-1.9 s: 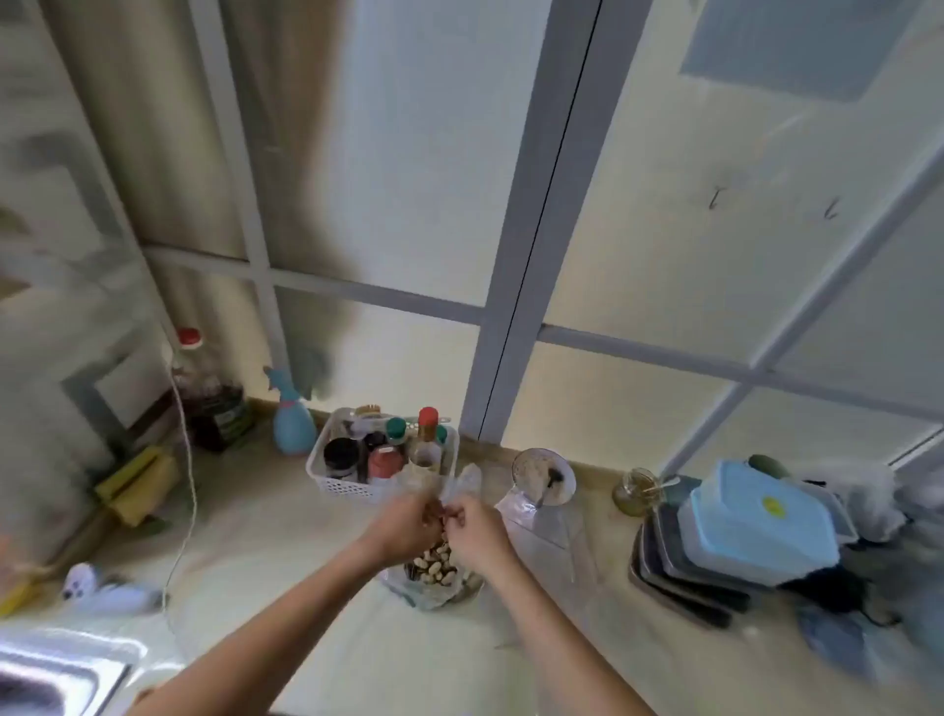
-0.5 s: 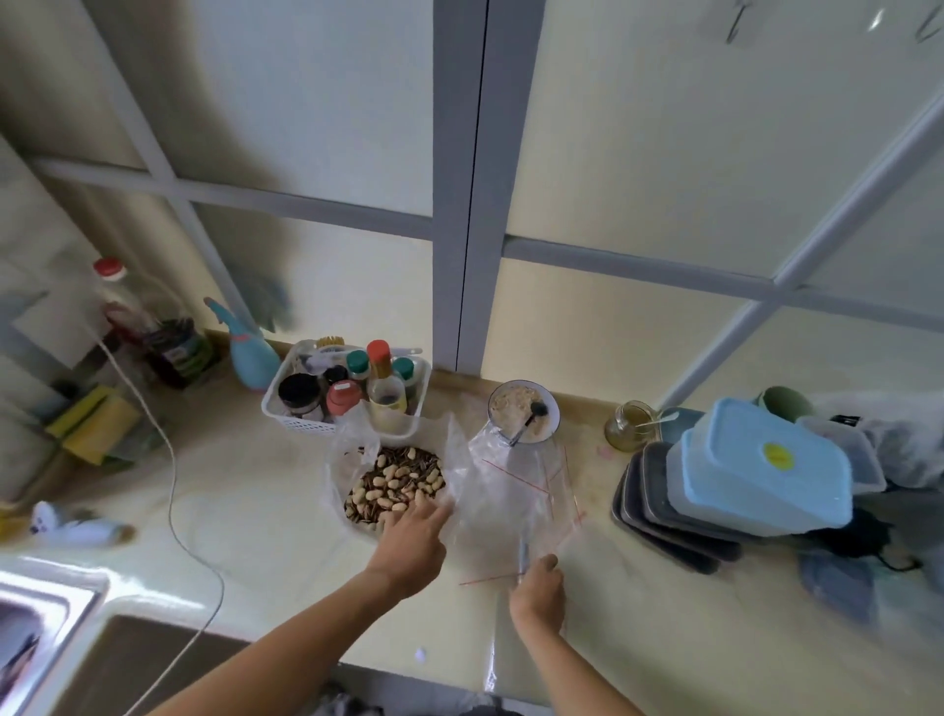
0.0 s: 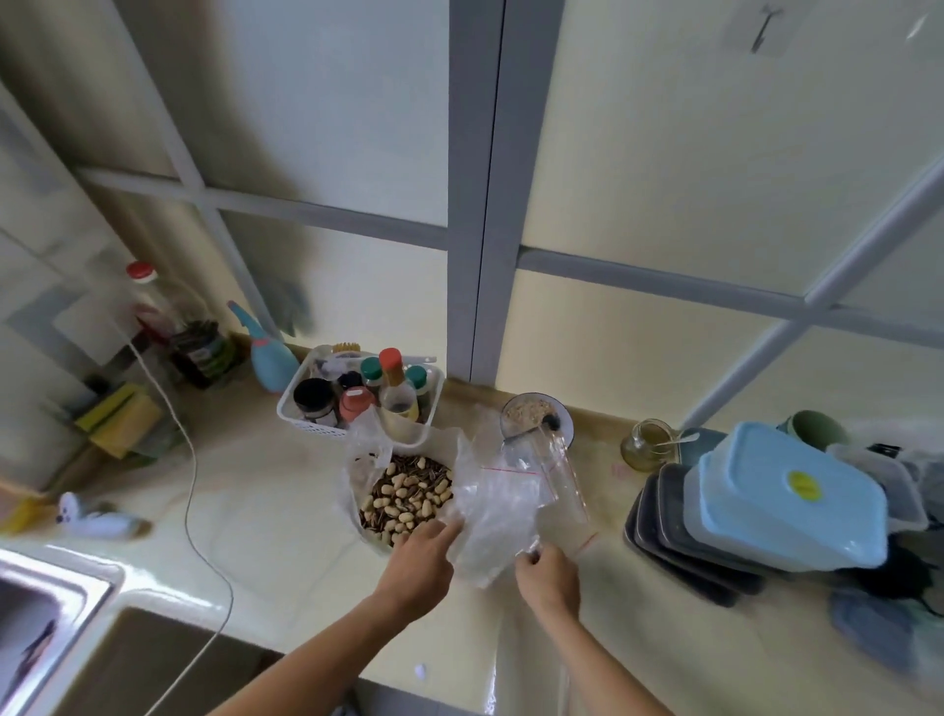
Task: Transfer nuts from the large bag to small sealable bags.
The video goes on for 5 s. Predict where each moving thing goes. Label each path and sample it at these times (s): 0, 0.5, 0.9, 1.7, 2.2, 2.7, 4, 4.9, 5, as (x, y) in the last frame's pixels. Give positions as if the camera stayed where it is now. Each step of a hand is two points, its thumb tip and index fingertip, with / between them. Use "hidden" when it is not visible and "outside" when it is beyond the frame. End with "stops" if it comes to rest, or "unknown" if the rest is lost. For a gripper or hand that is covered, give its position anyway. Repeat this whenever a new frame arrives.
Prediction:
long metal spoon: (531, 546) (556, 488) (494, 471) (510, 471) (594, 516) (607, 555) (483, 587) (537, 514) (544, 480)
large clear bag of nuts: (410, 496) (406, 497) (400, 492) (403, 487) (412, 496) (410, 500) (391, 511) (392, 500) (390, 501)
small clear zip bag: hidden hidden hidden hidden hidden hidden (436, 461) (413, 430) (408, 427)
left hand: (436, 559)/(462, 512) (428, 561)/(463, 521) (388, 526)/(404, 511) (422, 505)/(429, 499) (465, 539)/(457, 530) (440, 540)/(451, 533) (422, 449)/(421, 481) (381, 440)/(361, 449) (371, 427)/(353, 431)
right hand: (530, 557)/(527, 568) (576, 518)/(569, 527) (549, 464)/(535, 478) (560, 451)/(542, 462) (615, 409)/(599, 420) (583, 441)/(576, 451) (455, 445)/(455, 454) (479, 412)/(467, 425) (473, 410)/(464, 424)

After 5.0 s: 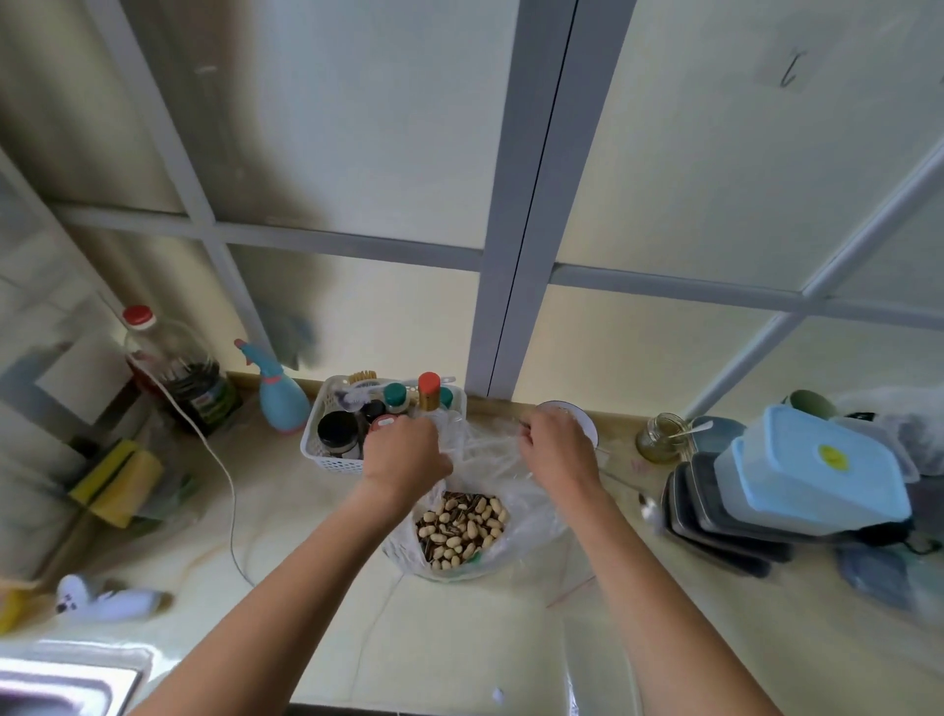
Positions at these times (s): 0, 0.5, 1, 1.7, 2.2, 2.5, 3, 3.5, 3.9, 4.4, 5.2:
long metal spoon: (619, 484) (574, 439) (576, 474) (579, 524) (575, 522) (568, 537) (527, 478) (465, 483) (518, 505) (505, 511) (484, 518)
small clear zip bag: (475, 450) (463, 446) (466, 451) (467, 488) (458, 499) (464, 492) (444, 505) (446, 542) (490, 525) (428, 507) (447, 533)
left hand: (435, 455)/(424, 461) (452, 433)/(431, 446) (483, 499)/(468, 397) (494, 498)/(477, 448) (484, 507)/(469, 477) (487, 511)/(469, 449) (449, 530)/(439, 482) (439, 566)/(427, 516) (493, 547)/(478, 520) (435, 521)/(408, 514) (444, 557)/(424, 528)
right hand: (534, 425)/(530, 440) (471, 422)/(470, 431) (474, 442)/(466, 425) (472, 485)/(456, 454) (473, 475)/(485, 480) (455, 530)/(445, 472) (537, 392)/(524, 417) (475, 457)/(470, 472) (527, 473)/(531, 497) (480, 485)/(491, 498) (510, 493)/(486, 513)

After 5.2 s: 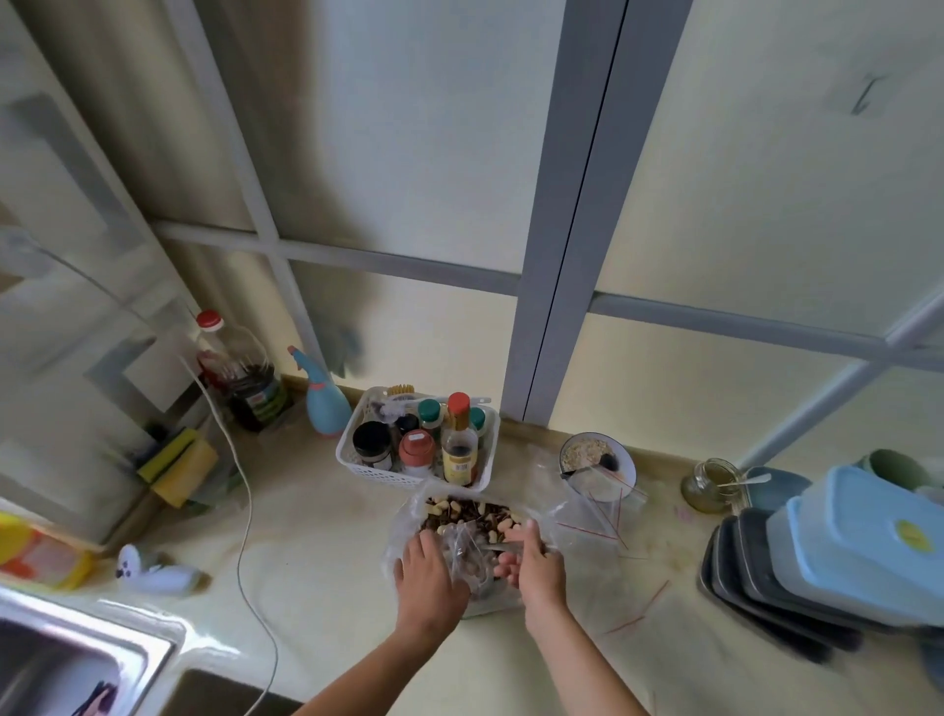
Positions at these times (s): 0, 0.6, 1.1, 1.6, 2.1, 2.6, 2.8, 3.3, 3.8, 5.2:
long metal spoon: (501, 548) (552, 527) (554, 540) (488, 556) (506, 523) (548, 499) (549, 507) (512, 503) (483, 503) (567, 512)
small clear zip bag: (463, 557) (468, 551) (483, 545) (480, 531) (468, 523) (472, 520) (473, 528) (471, 558) (459, 560) (477, 545)
left hand: (457, 581)/(441, 548) (469, 574)/(451, 540) (500, 578)/(480, 525) (501, 558)/(462, 509) (485, 546)/(447, 495) (492, 539)/(459, 492) (480, 547)/(451, 502) (477, 575)/(466, 543) (474, 572)/(462, 537) (494, 549)/(474, 525)
right hand: (530, 525)/(505, 542) (604, 497)/(566, 522) (596, 495)/(561, 531) (483, 577)/(476, 571) (517, 534)/(503, 527) (575, 479)/(562, 504) (567, 489)/(565, 518) (509, 500)/(512, 510) (477, 493)/(473, 509) (622, 481)/(591, 500)

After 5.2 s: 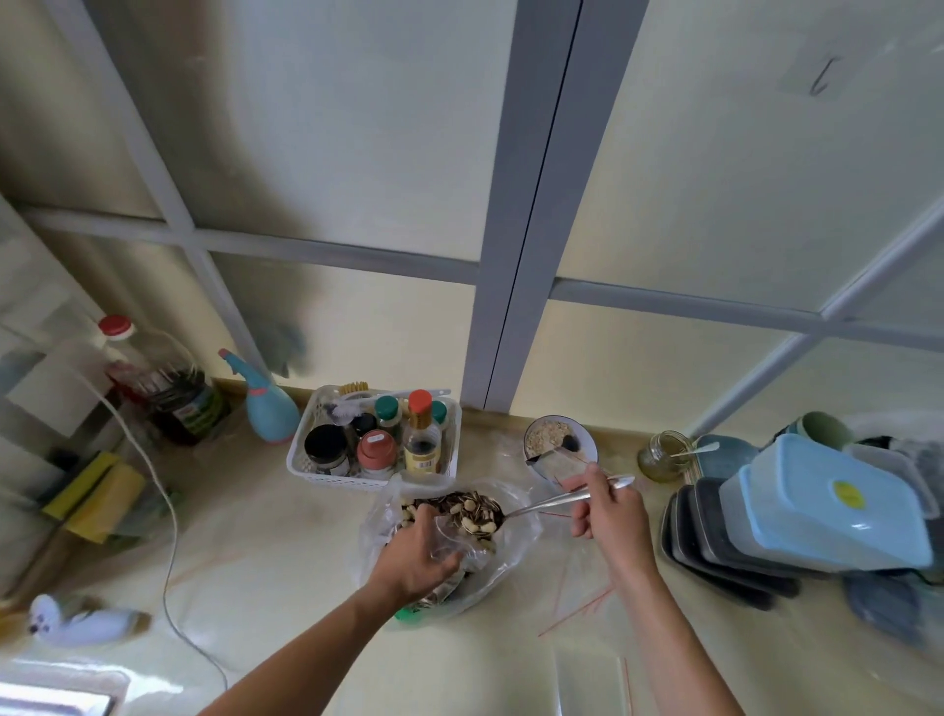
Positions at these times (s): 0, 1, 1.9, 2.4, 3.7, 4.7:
long metal spoon: (540, 506) (485, 538) (489, 522) (481, 514) (536, 522) (487, 545)
small clear zip bag: (450, 546) (450, 536) (422, 530) (417, 530) (435, 528) (452, 537)
left hand: (468, 550)/(444, 526) (471, 543)/(451, 502) (420, 522)/(406, 489) (414, 515)/(405, 496) (435, 539)/(417, 495) (466, 550)/(441, 504)
right hand: (592, 470)/(563, 491) (495, 540)/(477, 542) (496, 517)/(485, 527) (478, 521)/(474, 519) (593, 503)/(566, 516) (505, 545)/(484, 542)

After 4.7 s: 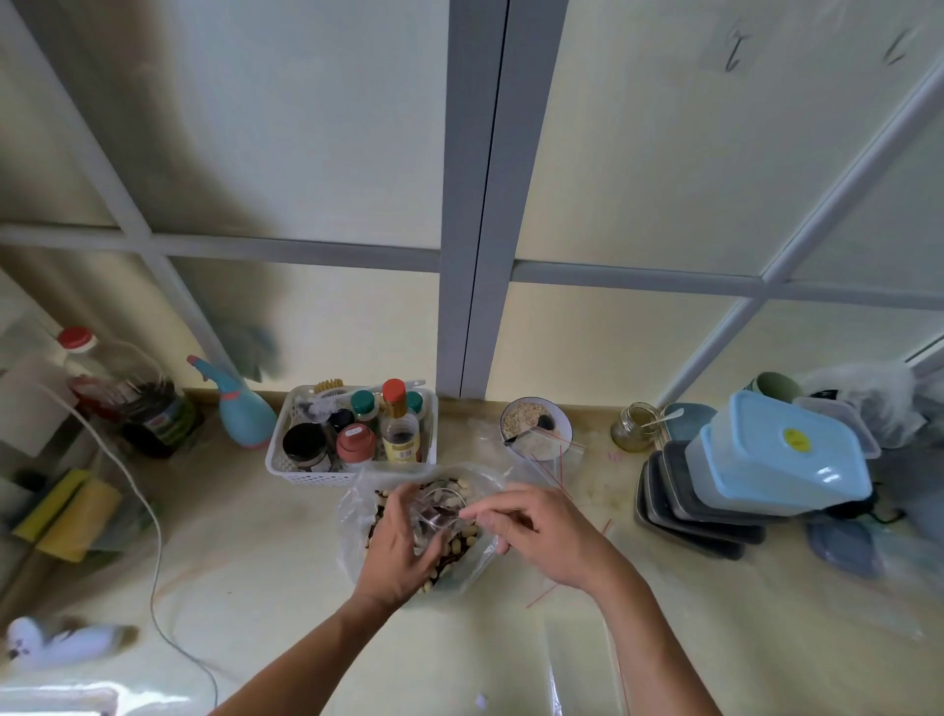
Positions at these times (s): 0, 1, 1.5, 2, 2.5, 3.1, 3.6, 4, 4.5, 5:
long metal spoon: (466, 514) (487, 489) (449, 522) (469, 517) (508, 489) (512, 464) (453, 507) (465, 484) (468, 509) (444, 516)
small clear zip bag: (435, 517) (402, 509) (400, 506) (403, 506) (413, 503) (436, 516) (425, 508) (425, 510) (395, 513) (401, 509)
left hand: (449, 528)/(422, 487) (392, 499)/(375, 475) (390, 502)/(373, 474) (398, 502)/(382, 475) (412, 505)/(397, 474) (439, 517)/(425, 483) (440, 518)/(417, 482) (430, 516)/(404, 486) (367, 512)/(369, 472) (375, 511)/(380, 472)
right hand: (483, 512)/(463, 512) (505, 469)/(492, 478) (447, 516)/(447, 521) (488, 493)/(476, 507) (551, 457)/(529, 475) (569, 415)/(539, 442) (451, 511)/(436, 513) (483, 492)/(467, 497) (489, 479)/(482, 500) (461, 498)/(456, 514)

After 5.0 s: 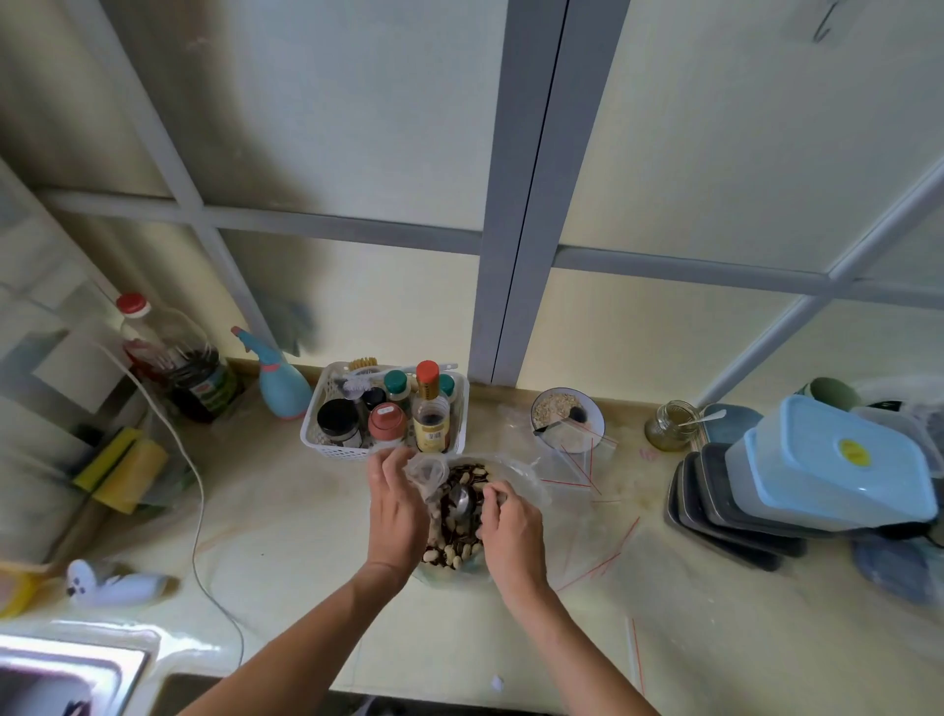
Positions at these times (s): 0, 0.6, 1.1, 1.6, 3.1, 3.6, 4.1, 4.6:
long metal spoon: (470, 500) (480, 495) (537, 483) (572, 467) (511, 439) (498, 500) (451, 489) (476, 500)
small clear zip bag: (429, 490) (444, 501) (454, 491) (475, 492) (425, 498) (427, 504) (423, 503) (434, 503)
left hand: (403, 489)/(410, 452) (441, 518)/(426, 476) (448, 505)/(439, 468) (464, 507)/(460, 465) (412, 478)/(408, 463) (411, 480)/(414, 474) (404, 500)/(405, 475) (415, 501)/(414, 473)
right hand: (489, 484)/(483, 499) (499, 479)/(481, 490) (587, 457)/(558, 472) (646, 427)/(606, 454) (552, 438)/(533, 442) (512, 463)/(508, 478) (462, 489)/(458, 487) (498, 489)/(482, 494)

